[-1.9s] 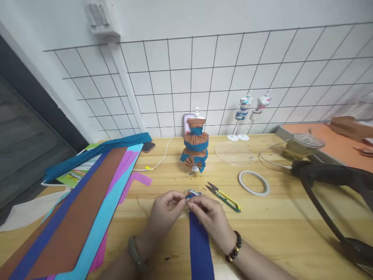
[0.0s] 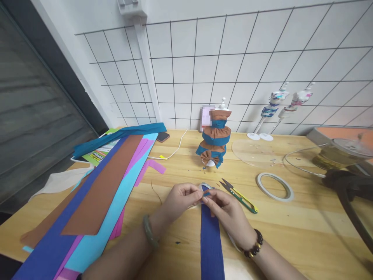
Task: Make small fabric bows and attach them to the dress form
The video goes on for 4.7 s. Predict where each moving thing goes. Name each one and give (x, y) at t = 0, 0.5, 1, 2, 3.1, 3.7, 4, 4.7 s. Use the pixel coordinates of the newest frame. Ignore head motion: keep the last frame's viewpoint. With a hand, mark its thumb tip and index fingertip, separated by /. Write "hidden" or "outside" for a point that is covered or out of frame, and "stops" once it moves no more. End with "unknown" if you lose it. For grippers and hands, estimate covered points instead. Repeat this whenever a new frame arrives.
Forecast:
small brown and teal fabric bow: (206, 192) (204, 191) (204, 191) (205, 193) (203, 196) (204, 201) stops
white tape strip: (232, 240) (207, 186) (207, 185) (231, 237) (227, 235) (227, 236) (227, 236) (220, 236)
left hand: (203, 192)/(203, 199) (203, 190)/(201, 197) (203, 190)/(201, 196) (204, 191)/(202, 198) (203, 194)/(200, 203) (204, 199)/(199, 207) (204, 200)/(199, 208) (203, 203)/(197, 204)
right hand: (205, 199)/(202, 199) (204, 198)/(201, 199) (204, 199)/(200, 198) (204, 197)/(202, 197) (204, 201)/(200, 191) (204, 206)/(197, 201) (203, 207)/(200, 207) (203, 208)/(197, 201)

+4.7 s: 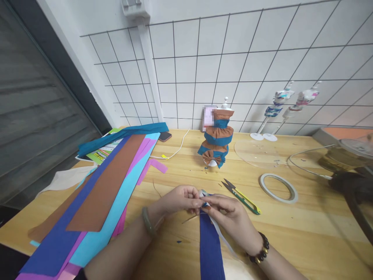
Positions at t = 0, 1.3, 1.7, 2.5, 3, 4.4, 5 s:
small brown and teal fabric bow: (205, 203) (209, 194) (209, 194) (208, 192) stops
white tape strip: (221, 236) (218, 225) (215, 225) (215, 226) (213, 226) (225, 233) (227, 234)
left hand: (204, 203)/(198, 203) (203, 200)/(208, 196) (201, 198)/(208, 197) (199, 197)/(206, 195) (198, 196)/(203, 195) (203, 192)/(203, 195) (205, 195)/(207, 200)
right hand: (205, 208)/(198, 201) (208, 199)/(207, 200) (207, 200)/(205, 198) (206, 199)/(200, 190) (205, 199)/(205, 195) (206, 199)/(201, 196) (207, 198)/(201, 197)

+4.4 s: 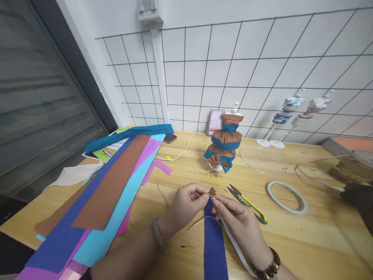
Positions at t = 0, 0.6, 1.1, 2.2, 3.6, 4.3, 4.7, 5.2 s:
small brown and teal fabric bow: (212, 193) (214, 195) (214, 196) (205, 187) (213, 206) (219, 223) (219, 225) (214, 208)
yellow and green thread snips: (248, 205) (248, 205) (248, 205) (248, 205) (236, 217) (234, 228) (234, 230) (233, 225)
white tape strip: (233, 241) (235, 241) (235, 242) (223, 234) (216, 244) (222, 254) (222, 255) (222, 250)
left hand: (210, 197)/(210, 200) (212, 200)/(213, 205) (213, 200)/(215, 205) (205, 189)/(204, 195) (215, 206)/(209, 207) (221, 222)/(214, 224) (221, 222)/(214, 225) (217, 208)/(211, 211)
right hand: (213, 203)/(207, 200) (215, 203)/(208, 201) (215, 204)/(209, 197) (212, 205)/(213, 183) (235, 224)/(231, 228) (228, 230)/(234, 245) (227, 230)/(238, 245) (228, 229)/(235, 243)

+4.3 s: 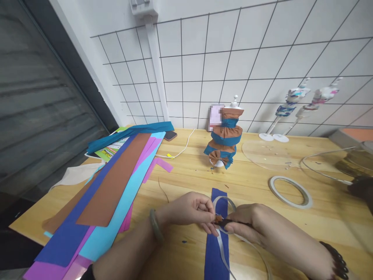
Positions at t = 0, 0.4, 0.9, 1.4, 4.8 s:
small brown and teal fabric bow: (219, 219) (219, 220) (214, 204) (209, 192) (201, 182)
yellow and green thread snips: (234, 223) (235, 225) (232, 221) (230, 211) (268, 214)
white tape strip: (222, 249) (222, 250) (222, 245) (221, 238) (226, 212)
left hand: (221, 217)/(214, 220) (221, 218)/(214, 220) (216, 204)/(211, 207) (209, 191)/(205, 195) (201, 183)/(201, 189)
right hand: (228, 226)/(235, 240) (227, 225)/(238, 240) (228, 224)/(235, 238) (224, 221)/(222, 215) (246, 213)/(235, 206)

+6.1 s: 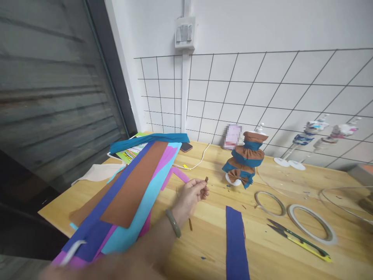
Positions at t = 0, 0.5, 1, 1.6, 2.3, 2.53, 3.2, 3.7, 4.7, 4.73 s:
small brown and teal fabric bow: (206, 180) (223, 193) (227, 199) (229, 204) (230, 204) (231, 204) (229, 208) (228, 210) (233, 197) (233, 197)
white tape strip: (151, 208) (94, 231) stops
narrow brown fabric strip: (191, 223) (197, 226) (228, 226) (227, 229) (228, 229) (228, 229) (227, 230) (227, 230) (227, 223) (227, 223)
left hand: (207, 183)/(206, 187) (221, 195)/(223, 200) (225, 201)/(226, 210) (227, 206)/(230, 216) (227, 206)/(229, 217) (226, 204)/(230, 216) (224, 204)/(228, 217) (224, 205)/(227, 216) (227, 200)/(235, 199) (227, 200)/(235, 199)

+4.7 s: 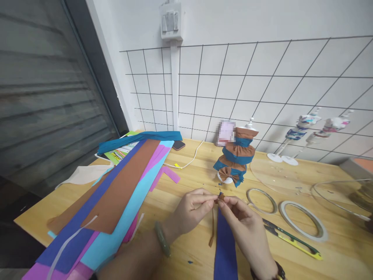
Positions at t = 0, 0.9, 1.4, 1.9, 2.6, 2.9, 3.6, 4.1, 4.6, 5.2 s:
small brown and teal fabric bow: (220, 198) (214, 200) (210, 200) (209, 199) (206, 201) (206, 202) (209, 203) (210, 202) (216, 209) (215, 220)
narrow brown fabric strip: (213, 226) (213, 227) (213, 226) (213, 227) (214, 227) (214, 226) (214, 227) (214, 227) (214, 236) (212, 240)
left hand: (213, 202)/(223, 200) (215, 208)/(217, 198) (211, 203)/(213, 202) (213, 205)/(212, 196) (209, 203)/(211, 202) (210, 203)/(212, 203) (213, 206)/(214, 204) (213, 207)/(213, 199) (214, 213)/(215, 188) (215, 224)/(221, 192)
right hand: (220, 204)/(219, 202) (218, 208)/(218, 210) (214, 208)/(213, 208) (216, 208)/(213, 206) (218, 208)/(213, 205) (216, 209)/(211, 202) (217, 208)/(215, 211) (218, 209)/(216, 212) (220, 211)/(219, 216) (217, 219)/(218, 225)

